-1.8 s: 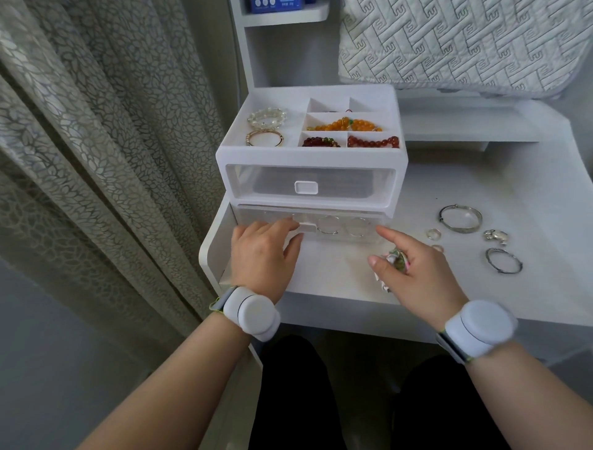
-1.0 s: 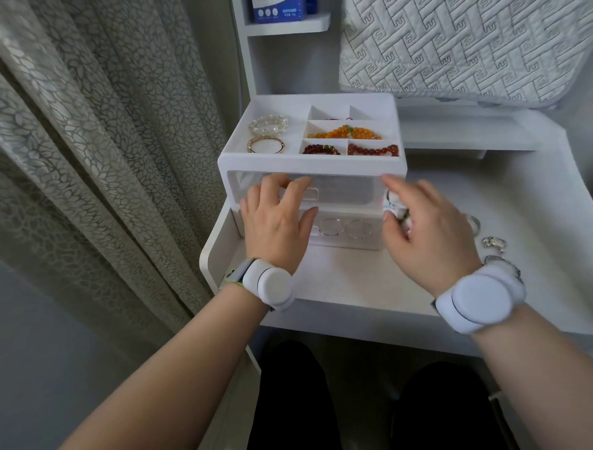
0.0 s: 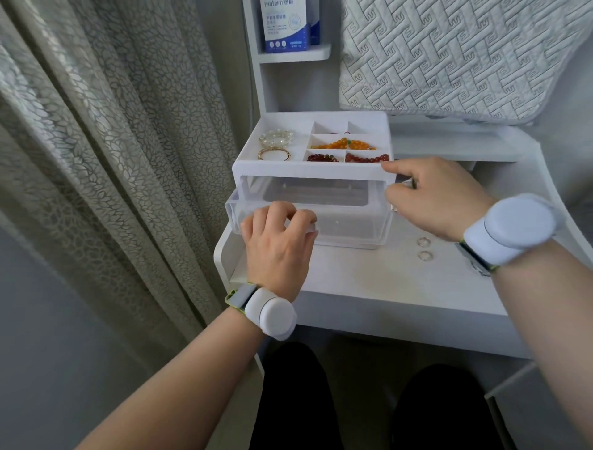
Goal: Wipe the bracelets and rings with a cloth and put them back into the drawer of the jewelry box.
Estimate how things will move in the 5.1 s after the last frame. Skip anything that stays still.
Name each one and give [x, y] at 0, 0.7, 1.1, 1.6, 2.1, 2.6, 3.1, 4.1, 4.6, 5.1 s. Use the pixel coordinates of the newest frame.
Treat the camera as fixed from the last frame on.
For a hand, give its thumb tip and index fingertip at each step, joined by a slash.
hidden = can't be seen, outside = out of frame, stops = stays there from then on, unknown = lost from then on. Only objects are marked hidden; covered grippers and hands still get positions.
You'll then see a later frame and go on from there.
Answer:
white floral cloth: [429, 216] [472, 237] [532, 265] [524, 278] [496, 270] [495, 275] [483, 279] [480, 282] [486, 278] [485, 279]
thin silver bangle: [482, 267] [482, 267] [482, 267] [488, 263] [487, 249] [482, 262] [471, 265] [472, 265] [473, 265] hidden
left hand: [307, 225]/[305, 220] [407, 277]/[406, 267] [462, 281]/[461, 260] [481, 259]/[478, 259] [466, 249]/[479, 256] [465, 257]/[474, 261] [458, 256]/[470, 257] [459, 270]/[471, 270] [467, 268]/[468, 270] [465, 266]/[463, 272]
right hand: [392, 186]/[376, 158] [473, 222]/[462, 210] [535, 261]/[533, 248] [533, 276]/[530, 262] [513, 264]/[498, 246] [483, 262]/[479, 259] [480, 273]/[463, 269] [480, 263]/[464, 280] [488, 270]/[469, 280] [484, 268]/[465, 275]

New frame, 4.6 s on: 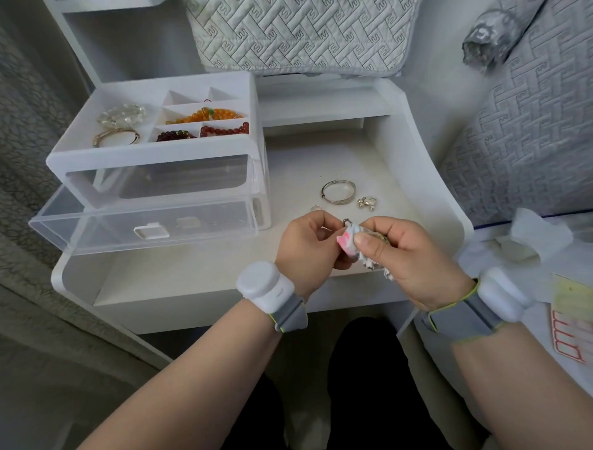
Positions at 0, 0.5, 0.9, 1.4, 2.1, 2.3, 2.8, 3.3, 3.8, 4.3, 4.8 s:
white floral cloth: [355, 244] [353, 245] [355, 252] [353, 253] [364, 268] [360, 255] [356, 244] [357, 252] [357, 239] [359, 234] [365, 258]
left hand: [347, 233]/[346, 236] [346, 232]/[342, 239] [338, 234]/[345, 237] [344, 236]/[339, 241] [335, 248]/[337, 244] [340, 233]/[340, 242] [338, 232]/[334, 235] [335, 235]/[337, 243] [349, 230]/[348, 239] [346, 217]/[343, 229] [347, 233]/[350, 229]
right hand: [352, 236]/[343, 249] [348, 235]/[339, 244] [353, 228]/[344, 248] [348, 238]/[337, 256] [342, 239]/[354, 269] [346, 231]/[354, 263] [353, 227]/[349, 245] [350, 229]/[358, 249] [361, 221]/[355, 226] [365, 224]/[358, 212] [359, 233]/[355, 252]

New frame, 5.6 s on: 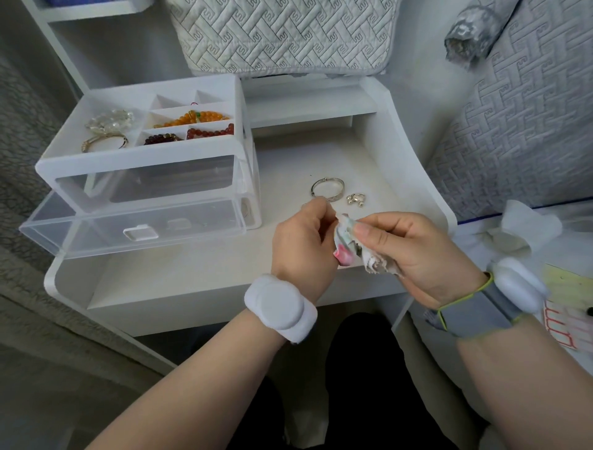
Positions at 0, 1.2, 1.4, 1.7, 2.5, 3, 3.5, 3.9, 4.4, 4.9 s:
white floral cloth: [353, 246] [353, 250] [358, 253] [352, 244] [342, 202] [312, 165] [278, 161] [268, 187] [259, 196] [260, 207]
thin silver bangle: hidden [346, 227] [347, 226] [346, 222] [330, 190] [307, 159] [258, 146] [205, 153] [196, 176] [207, 204]
left hand: [336, 223]/[333, 233] [340, 219]/[333, 232] [345, 221]/[336, 237] [350, 222]/[342, 235] [320, 182]/[318, 194] [288, 147]/[287, 160] [238, 133]/[243, 147] [198, 128]/[194, 134] [195, 153]/[185, 157] [205, 185]/[197, 191]
right hand: [351, 223]/[338, 240] [352, 227]/[345, 244] [352, 218]/[348, 245] [350, 229]/[343, 236] [341, 198]/[332, 197] [321, 145]/[318, 172] [273, 157]/[268, 170] [261, 169]/[259, 183] [257, 182]/[249, 197] [257, 197]/[253, 208]

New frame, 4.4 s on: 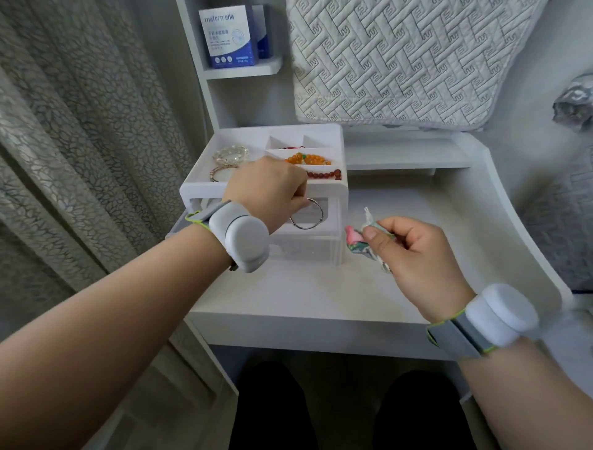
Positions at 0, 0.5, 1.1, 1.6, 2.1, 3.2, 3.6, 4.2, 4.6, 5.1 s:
white floral cloth: [365, 240] [362, 250] [393, 243] [481, 254] [468, 276] [461, 275] [467, 291] [453, 267] [457, 269] [462, 290]
thin silver bangle: [307, 213] [308, 238] [317, 243] stops
wide silver bangle: hidden hidden hidden hidden [419, 238] [446, 252] [450, 275] [449, 256] [456, 257] [469, 293]
left hand: [308, 192]/[297, 195] [307, 220]/[299, 224] [352, 181]/[350, 173] [446, 256]/[445, 239] [418, 248]/[414, 237] [442, 274]/[431, 276] [444, 297]/[430, 297] [450, 279]/[438, 280] [459, 277]/[451, 283] [435, 269]/[441, 260]
right hand: [363, 228]/[356, 241] [360, 240]/[354, 250] [403, 235]/[390, 236] [491, 255]/[489, 238] [478, 282]/[473, 262] [473, 255]/[446, 248] [462, 252]/[441, 273] [465, 242]/[432, 248] [465, 255]/[443, 258] [455, 262]/[447, 282]

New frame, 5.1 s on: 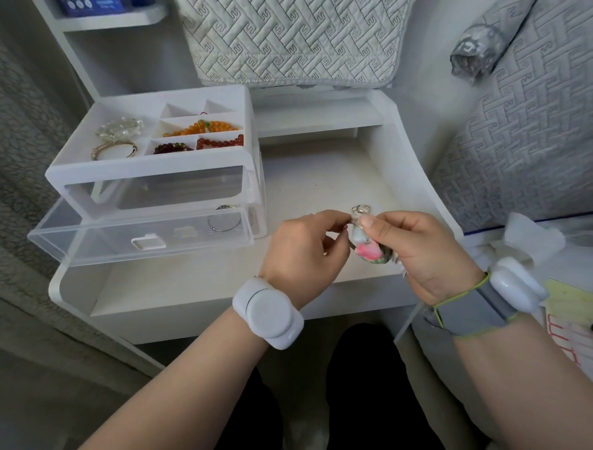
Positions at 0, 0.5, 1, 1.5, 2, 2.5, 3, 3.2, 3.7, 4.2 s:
white floral cloth: [367, 243] [356, 248] [369, 260] [363, 254] [379, 257] [358, 242] [356, 243] [352, 237] [358, 234] [359, 233]
wide silver bangle: [368, 245] [339, 250] [350, 254] [350, 244] [361, 247] [350, 235] [350, 238] [355, 247] [346, 222] [343, 212]
left hand: [343, 227]/[350, 217] [326, 217]/[322, 226] [341, 231]/[343, 236] [339, 230]/[342, 239] [346, 226]/[351, 224] [345, 235]/[362, 249] [336, 239]/[345, 245] [328, 245]/[346, 256] [349, 228]/[357, 254] [334, 215]/[339, 249]
right hand: [359, 217]/[353, 238] [355, 240]/[350, 234] [344, 222]/[342, 248] [362, 235]/[346, 244] [365, 214]/[366, 254] [350, 220]/[338, 237] [357, 213]/[344, 242] [363, 216]/[337, 222] [365, 205]/[351, 241] [367, 211]/[355, 239]

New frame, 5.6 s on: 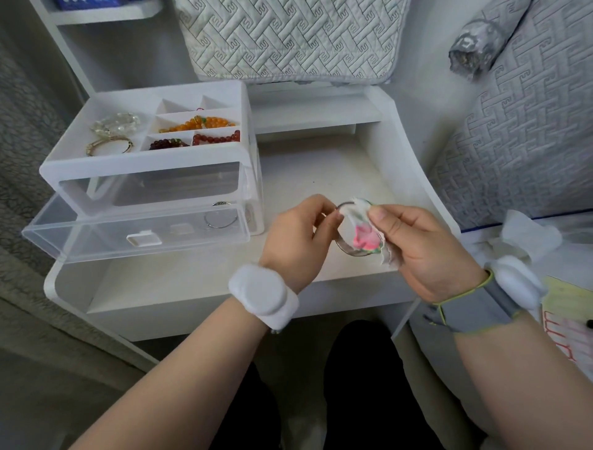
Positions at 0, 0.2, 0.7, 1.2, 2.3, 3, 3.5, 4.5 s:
white floral cloth: [365, 231] [354, 236] [343, 229] [344, 232] [353, 227] [377, 208] [389, 234] [371, 221]
wide silver bangle: [355, 229] [343, 222] [333, 216] [337, 218] [341, 213] [366, 227] [366, 242] [349, 218]
left hand: [335, 208]/[336, 224] [331, 210]/[330, 212] [327, 217]/[337, 225] [340, 226]/[351, 244] [342, 214]/[354, 231] [355, 215]/[358, 240] [355, 202]/[357, 232] [327, 195]/[336, 216]
right hand: [377, 208]/[346, 218] [347, 207]/[350, 240] [345, 210]/[335, 225] [346, 205]/[335, 228] [356, 209]/[349, 229] [383, 204]/[396, 227] [394, 214]/[352, 227] [383, 200]/[350, 212]

